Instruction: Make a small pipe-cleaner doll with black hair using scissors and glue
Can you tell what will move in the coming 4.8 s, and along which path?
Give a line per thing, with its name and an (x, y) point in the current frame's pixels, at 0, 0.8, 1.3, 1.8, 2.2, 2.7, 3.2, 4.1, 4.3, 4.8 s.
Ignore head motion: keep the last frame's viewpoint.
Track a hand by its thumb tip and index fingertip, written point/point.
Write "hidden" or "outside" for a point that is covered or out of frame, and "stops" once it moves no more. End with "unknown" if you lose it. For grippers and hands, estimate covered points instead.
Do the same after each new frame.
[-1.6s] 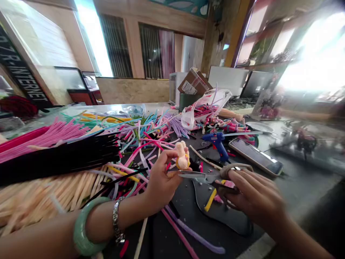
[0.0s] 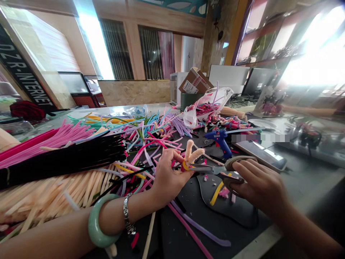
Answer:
right hand: (226, 173)/(232, 172) (226, 178)/(228, 176) (228, 176)/(228, 176) (226, 176)/(226, 175) (225, 176)/(225, 174) (224, 175)/(225, 176) stops

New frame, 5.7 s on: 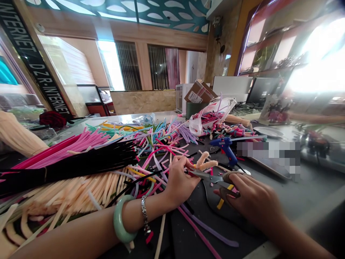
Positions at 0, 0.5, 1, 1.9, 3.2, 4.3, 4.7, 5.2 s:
small pipe-cleaner doll: (199, 166) (196, 163) (195, 161) (195, 158) (196, 157) (196, 158) (197, 157) (199, 167)
metal scissors: (219, 181) (239, 174) (227, 174) (225, 174) (223, 174) (225, 175) (232, 169) (234, 174)
left hand: (199, 173)/(192, 171) (198, 170)/(189, 167) (199, 167)/(190, 162) (198, 164)/(194, 159) (197, 163)/(195, 159) (196, 163)/(195, 158) (197, 164)/(196, 159) (203, 173)/(196, 161)
right hand: (219, 187)/(227, 182) (227, 184)/(242, 179) (222, 185)/(233, 176) (222, 184)/(230, 178) (223, 184)/(230, 178) (223, 184)/(231, 178) (232, 179)/(238, 174) (237, 183)/(243, 178)

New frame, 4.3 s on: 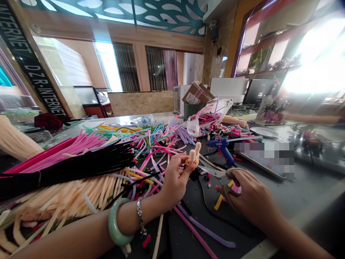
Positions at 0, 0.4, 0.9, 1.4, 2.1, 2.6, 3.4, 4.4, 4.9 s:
small pipe-cleaner doll: (193, 159) (194, 159) (196, 168) (193, 169) (194, 177) (193, 182) (194, 184) (196, 184) (197, 185)
metal scissors: (222, 176) (228, 170) (231, 174) (228, 178) (224, 182) (224, 186) stops
left hand: (193, 164)/(192, 159) (194, 165)/(193, 160) (200, 174)/(193, 162) (199, 175)/(194, 166) (204, 181)/(196, 172) (203, 181)/(191, 176) (202, 177)/(189, 179) (206, 182)/(191, 182) (208, 186)/(201, 184)
right hand: (220, 185)/(228, 178) (229, 180)/(234, 175) (234, 184)/(239, 179) (233, 187)/(239, 183) (235, 190)/(239, 187) (234, 193)/(238, 189) (236, 192)/(236, 191) (233, 190)/(238, 187) (231, 189)/(239, 188)

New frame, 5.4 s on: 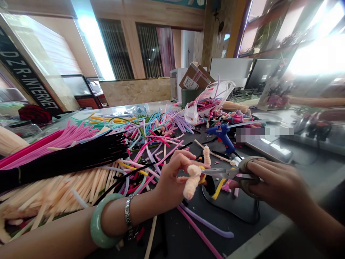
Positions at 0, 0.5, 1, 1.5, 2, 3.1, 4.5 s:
small pipe-cleaner doll: (197, 174) (198, 163) (196, 163) (195, 162) (198, 165) (195, 161) (201, 166)
metal scissors: (229, 173) (233, 167) (234, 168) (233, 172) (233, 176) (232, 172) (237, 180)
left hand: (207, 177)/(191, 176) (204, 176)/(193, 169) (203, 173)/(189, 167) (204, 173)/(186, 167) (204, 178)/(191, 169) (200, 168)/(194, 166) (202, 181)/(193, 172)
right hand: (239, 173)/(247, 177) (238, 173)/(247, 172) (238, 176)/(248, 172) (240, 177)/(247, 173) (245, 178)/(247, 173) (250, 177)/(247, 172) (250, 185)/(255, 183)

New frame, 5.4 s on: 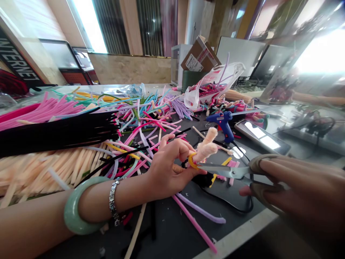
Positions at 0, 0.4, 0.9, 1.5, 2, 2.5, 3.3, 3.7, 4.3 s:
small pipe-cleaner doll: (199, 156) (196, 153) (195, 152) (195, 149) (192, 148) (188, 147) (191, 151) stops
metal scissors: (237, 173) (237, 169) (233, 168) (231, 166) (228, 164) (221, 163) stops
left hand: (203, 170)/(183, 163) (204, 165)/(180, 159) (201, 163)/(175, 158) (201, 160)/(181, 156) (199, 158)/(180, 150) (199, 157)/(180, 149) (199, 163)/(185, 150) (197, 160)/(185, 150) (201, 165)/(185, 150)
right hand: (253, 182)/(257, 177) (255, 177)/(258, 174) (253, 178)/(252, 172) (243, 178)/(252, 169) (239, 178)/(249, 167) (229, 173)/(235, 167) (227, 174)/(234, 165) (226, 172)/(234, 167) (231, 167)/(235, 165)

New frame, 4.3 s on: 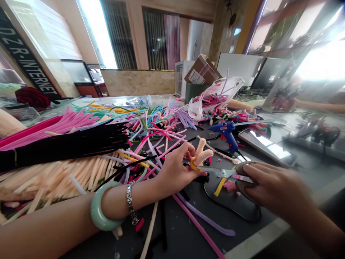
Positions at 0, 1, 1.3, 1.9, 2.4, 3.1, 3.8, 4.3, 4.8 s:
small pipe-cleaner doll: (198, 160) (197, 158) (197, 158) (197, 158) (203, 158) (206, 160) (207, 163) stops
metal scissors: (227, 173) (226, 173) (226, 174) (224, 174) (234, 168) (241, 168) (245, 171) (237, 174) (250, 172)
left hand: (208, 174)/(192, 159) (204, 168)/(191, 160) (200, 166)/(191, 161) (201, 166)/(192, 161) (207, 170)/(201, 157) (211, 173)/(210, 174) (205, 171)/(203, 174) (203, 168)/(197, 173) (203, 171)/(200, 174)
right hand: (237, 175)/(240, 174) (233, 182)/(241, 177) (234, 180)/(240, 178) (234, 178)/(242, 179) (242, 172)/(252, 171) (250, 171)/(259, 171) (257, 170)/(265, 173) (250, 175)/(251, 174) (253, 177)/(263, 175)

